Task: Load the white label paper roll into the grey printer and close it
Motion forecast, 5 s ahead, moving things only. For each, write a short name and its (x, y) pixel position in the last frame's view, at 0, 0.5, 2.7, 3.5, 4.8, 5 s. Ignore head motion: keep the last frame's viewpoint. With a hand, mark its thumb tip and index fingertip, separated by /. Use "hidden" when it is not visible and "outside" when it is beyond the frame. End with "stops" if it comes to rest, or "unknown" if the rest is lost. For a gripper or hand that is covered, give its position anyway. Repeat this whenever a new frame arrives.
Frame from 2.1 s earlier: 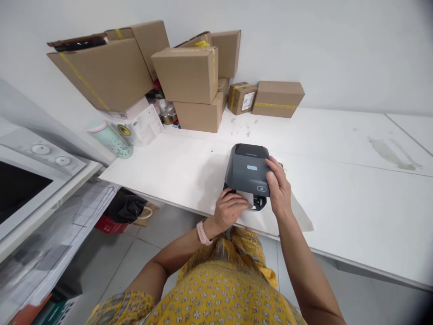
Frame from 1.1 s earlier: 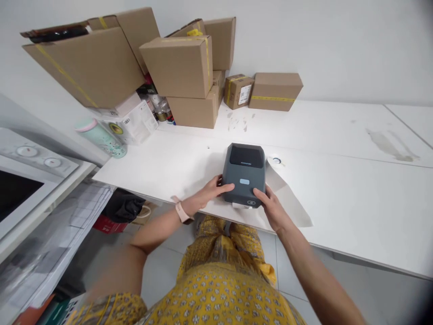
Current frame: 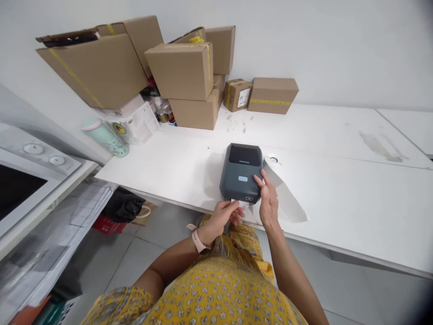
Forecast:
grey label printer: (242, 173) (241, 172) (246, 156) stops
wide white label paper roll: (273, 164) (273, 164) (273, 164) (273, 164) (247, 163) (242, 163)
left hand: (242, 199)/(243, 210) (240, 201)/(242, 213) (226, 170)/(222, 153) (226, 170)/(228, 155) stops
right hand: (265, 187)/(254, 176) (250, 188)/(244, 179) unknown

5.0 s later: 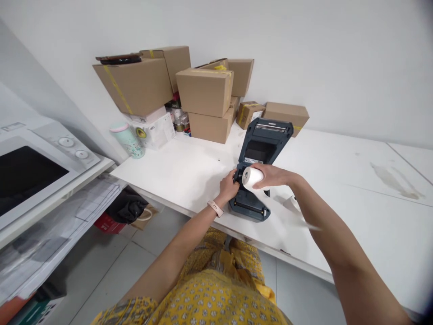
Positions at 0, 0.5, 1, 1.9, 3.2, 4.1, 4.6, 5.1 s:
left hand: (236, 184)/(238, 169) (235, 183)/(237, 169) (235, 183)/(237, 169) (235, 183)/(238, 169) (245, 189)/(236, 171) (248, 192)/(248, 175) (253, 210)/(257, 203) (251, 225)/(255, 210)
right hand: (254, 186)/(248, 172) (247, 190)/(244, 178) (244, 189)/(243, 174) (242, 208)/(238, 195) (236, 212)/(234, 196) (252, 215)/(252, 203) (261, 214)/(257, 203) (292, 118)/(286, 116)

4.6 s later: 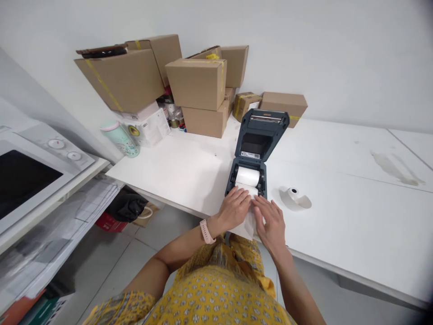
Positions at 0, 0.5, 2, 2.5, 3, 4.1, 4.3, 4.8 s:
grey label printer: (253, 160) (251, 163) (249, 182) stops
left hand: (249, 205)/(253, 198) (248, 220)/(251, 205) (240, 188)/(237, 180) (241, 190)/(241, 182) (241, 188)/(240, 179) (237, 218)/(234, 221) (227, 203)/(224, 194) (229, 194)/(227, 183)
right hand: (258, 208)/(254, 198) (287, 108)/(281, 106) (258, 206)/(254, 196) (260, 194)/(256, 188) (259, 195)/(266, 183) (255, 195)/(248, 189) (254, 195)/(248, 189) (269, 205)/(272, 188)

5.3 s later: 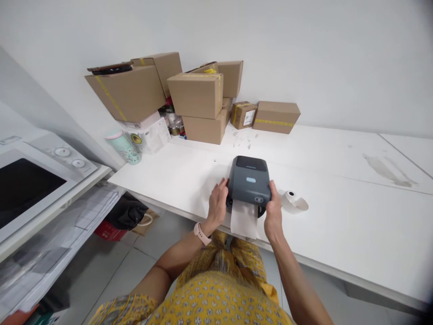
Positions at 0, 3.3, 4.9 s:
grey label printer: (249, 183) (250, 168) (250, 168)
narrow white paper roll: (290, 199) (292, 194) (244, 191)
right hand: (269, 200)/(272, 181) (293, 191)/(280, 183) (244, 191)/(240, 191)

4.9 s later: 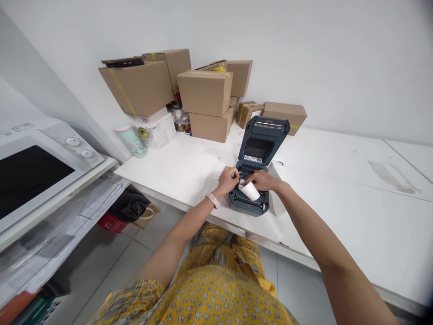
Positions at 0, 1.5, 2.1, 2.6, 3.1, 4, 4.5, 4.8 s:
left hand: (236, 180)/(238, 178) (237, 180)/(240, 179) (237, 180)/(241, 178) (247, 194)/(243, 178) (248, 197)/(244, 177) (250, 202)/(258, 196) (249, 204)/(256, 196) (254, 210)/(260, 197)
right hand: (248, 189)/(244, 188) (247, 195)/(243, 190) (246, 194)/(243, 190) (246, 195)/(244, 191) (244, 201)/(242, 187) (257, 202)/(254, 187) (263, 187)/(255, 184) (264, 187)/(255, 185)

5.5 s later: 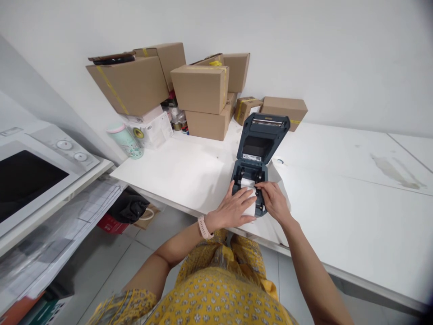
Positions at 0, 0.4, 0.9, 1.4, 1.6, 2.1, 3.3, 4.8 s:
grey label printer: (254, 164) (254, 164) (254, 164) (251, 177) (250, 182) stops
left hand: (257, 219)/(260, 200) (257, 222)/(256, 202) (247, 218)/(253, 215) (247, 215)/(251, 216) (247, 216)/(251, 216) (247, 221)/(250, 216) unknown
right hand: (263, 189)/(254, 187) (263, 189)/(254, 187) (301, 124)/(315, 105) (280, 148)/(270, 140) (266, 193)/(260, 178) (258, 207)/(253, 196) (260, 198)/(266, 183) (266, 200)/(264, 186)

